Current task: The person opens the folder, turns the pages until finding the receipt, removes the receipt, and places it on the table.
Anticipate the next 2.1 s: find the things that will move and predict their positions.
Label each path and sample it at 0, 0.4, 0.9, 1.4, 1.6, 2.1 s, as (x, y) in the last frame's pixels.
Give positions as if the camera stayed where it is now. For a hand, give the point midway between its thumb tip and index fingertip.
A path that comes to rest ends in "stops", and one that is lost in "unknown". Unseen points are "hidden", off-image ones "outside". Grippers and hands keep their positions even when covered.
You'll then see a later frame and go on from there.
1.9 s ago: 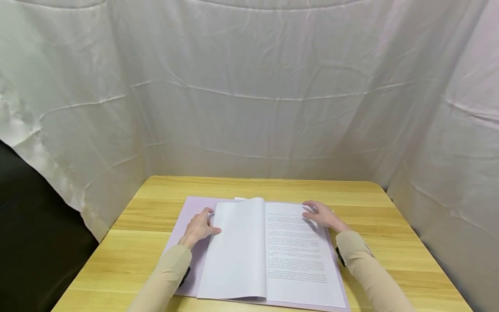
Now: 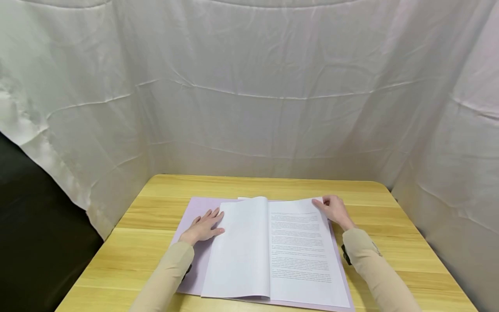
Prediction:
white printed page: (301, 248) (301, 246) (300, 243) (298, 242) (297, 242) (291, 242)
right hand: (318, 205) (312, 204) (316, 207) (317, 207) (316, 208) (308, 210)

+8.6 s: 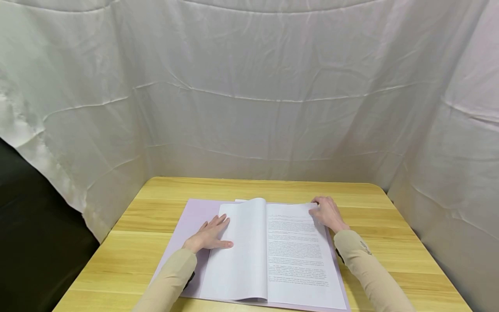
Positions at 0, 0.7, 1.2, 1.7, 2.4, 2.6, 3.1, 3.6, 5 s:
white printed page: (298, 251) (297, 250) (298, 248) (297, 246) (292, 243) (289, 243) (282, 243) (273, 239) (249, 244)
right hand: (312, 208) (312, 208) (310, 217) (309, 219) (306, 212) (304, 211) (295, 214) (284, 218) (284, 229)

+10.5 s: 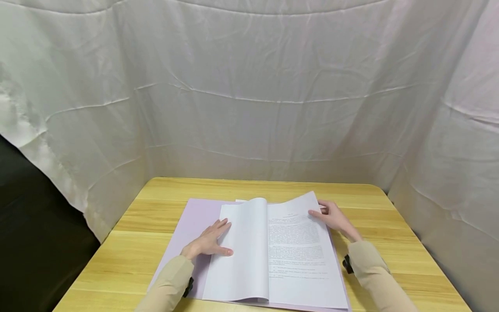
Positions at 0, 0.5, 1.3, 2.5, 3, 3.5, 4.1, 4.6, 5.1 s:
white printed page: (299, 248) (298, 245) (292, 244) (271, 241) (263, 243) (258, 243) (250, 244) (244, 247) (239, 250)
right hand: (310, 208) (309, 212) (307, 205) (286, 209) (284, 213) (286, 215) (300, 217) (308, 214) (305, 217)

